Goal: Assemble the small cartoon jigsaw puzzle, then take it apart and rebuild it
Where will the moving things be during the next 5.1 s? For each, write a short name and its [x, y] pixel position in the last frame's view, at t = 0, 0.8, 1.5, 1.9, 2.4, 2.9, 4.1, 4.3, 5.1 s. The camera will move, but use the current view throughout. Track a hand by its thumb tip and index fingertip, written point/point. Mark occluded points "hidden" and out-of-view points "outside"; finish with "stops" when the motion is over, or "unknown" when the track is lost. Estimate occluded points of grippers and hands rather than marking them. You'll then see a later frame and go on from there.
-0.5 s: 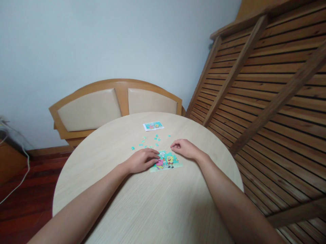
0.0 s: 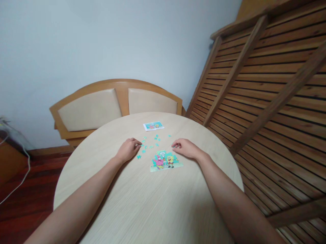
turquoise puzzle piece: [141, 144] [144, 148] [157, 150] [156, 153] [154, 157] stops
left hand: [140, 146]/[141, 146] [141, 148]/[143, 149] [155, 151]/[155, 151] [154, 151]/[154, 151] [151, 156]/[153, 159] [151, 156]/[154, 159] [152, 155]/[155, 155] stops
right hand: [174, 149]/[172, 148] [173, 154]/[171, 153] [160, 152]/[157, 151] [158, 155]/[155, 154] [158, 161]/[155, 159] [158, 163]/[155, 163] stops

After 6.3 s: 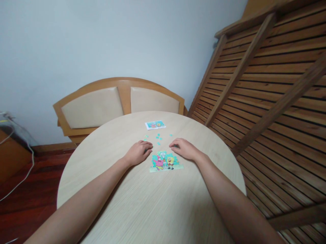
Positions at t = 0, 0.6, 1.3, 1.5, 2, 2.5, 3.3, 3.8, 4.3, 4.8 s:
pale green puzzle piece: [152, 147] [152, 150] [145, 144] hidden hidden hidden hidden hidden hidden hidden
turquoise puzzle piece: hidden hidden [147, 145] [148, 146] [149, 149] [150, 149] [149, 151] [149, 153] [149, 153] hidden
turquoise puzzle piece: hidden hidden hidden hidden hidden hidden hidden hidden [149, 149] [155, 151]
left hand: [152, 150]/[154, 149] [151, 151]/[155, 150] [145, 146]/[145, 145] [149, 148]/[149, 146] [149, 150]/[151, 149] [151, 148]/[151, 150] [149, 151]/[149, 152] [144, 147]/[145, 146] [148, 146]/[150, 145] [153, 152]/[158, 150]
right hand: [172, 148]/[169, 148] [169, 150]/[167, 149] [170, 150]/[167, 150] [170, 150]/[168, 149] [169, 151]/[167, 150] [169, 151]/[166, 150] [170, 154]/[166, 153] [166, 150]/[163, 146] [164, 150]/[162, 146] [159, 154]/[156, 149]

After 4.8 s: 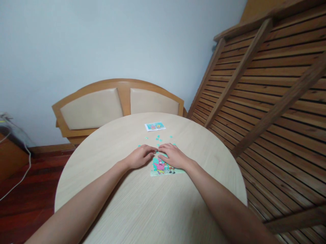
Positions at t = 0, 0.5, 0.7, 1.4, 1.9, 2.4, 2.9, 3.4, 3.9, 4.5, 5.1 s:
left hand: [153, 154]/[158, 152] [149, 156]/[150, 154] [149, 156]/[151, 154] [149, 154]/[150, 155] [150, 155]/[153, 154] [151, 156]/[156, 157] [150, 155]/[154, 155] [149, 155]/[153, 156] [149, 157]/[152, 159] [147, 156]/[152, 158] [148, 146]/[148, 137]
right hand: [159, 156]/[156, 151] [152, 155]/[153, 153] [153, 155]/[152, 153] [151, 154]/[150, 152] [159, 152]/[157, 152] [159, 157]/[157, 154] [156, 155]/[155, 153] [154, 155]/[153, 153] [154, 156]/[153, 154] [156, 158]/[153, 155] [161, 155]/[159, 152]

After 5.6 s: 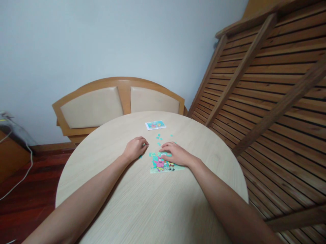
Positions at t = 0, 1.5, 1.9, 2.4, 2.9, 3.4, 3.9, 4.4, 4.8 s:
pale green puzzle piece: [145, 144] [157, 153] [156, 153] hidden hidden hidden hidden hidden hidden
turquoise puzzle piece: hidden hidden hidden [144, 145] [142, 148] [146, 149] [164, 146] [168, 149] [167, 152]
left hand: [147, 145]/[148, 146] [157, 154]/[156, 154] [156, 154]/[156, 154] [144, 145]/[144, 146] [142, 150]/[143, 148] [145, 149]/[145, 148] [159, 157]/[159, 149] [159, 162]/[162, 157] [159, 162]/[162, 157]
right hand: [162, 158]/[159, 153] [161, 161]/[157, 155] [161, 161]/[157, 155] [159, 163]/[155, 157] [158, 160]/[154, 155] [158, 158]/[154, 153] [163, 147]/[160, 147] [169, 150]/[166, 150] [169, 151]/[166, 152]

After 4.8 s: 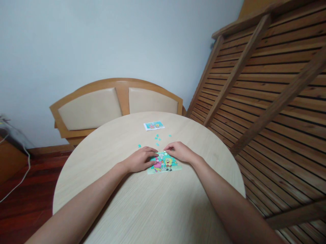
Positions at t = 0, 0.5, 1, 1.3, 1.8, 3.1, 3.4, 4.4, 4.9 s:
turquoise puzzle piece: hidden hidden hidden hidden hidden [173, 152] [175, 158] stops
left hand: [157, 162]/[160, 157] [145, 150]/[146, 146] [139, 147]/[140, 147] [138, 148]/[139, 147] [137, 148]/[139, 149] [163, 171]/[168, 163] stops
right hand: [167, 151]/[164, 152] [167, 154]/[165, 153] [166, 162]/[164, 153] [164, 162]/[161, 152] [165, 158]/[163, 150] [173, 153]/[171, 151] [176, 161]/[173, 160] [177, 158]/[175, 159] [174, 147]/[175, 145]

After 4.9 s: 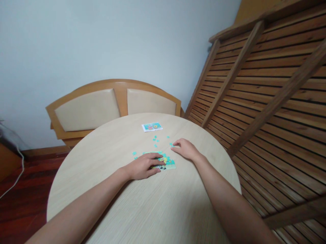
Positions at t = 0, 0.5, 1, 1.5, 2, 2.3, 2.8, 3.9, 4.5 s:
turquoise puzzle piece: [173, 146] [174, 152] stops
turquoise puzzle piece: [168, 137] [168, 137] [168, 137] [168, 137] [167, 138] [166, 147] [169, 152] [172, 145] [170, 146]
right hand: [172, 148]/[173, 146] [174, 155]/[171, 152] [174, 151]/[171, 151] [171, 146]/[170, 144] [165, 144]/[165, 140] [166, 149]/[166, 150] [170, 156]/[167, 151] [175, 148]/[173, 147] [176, 154]/[171, 151]

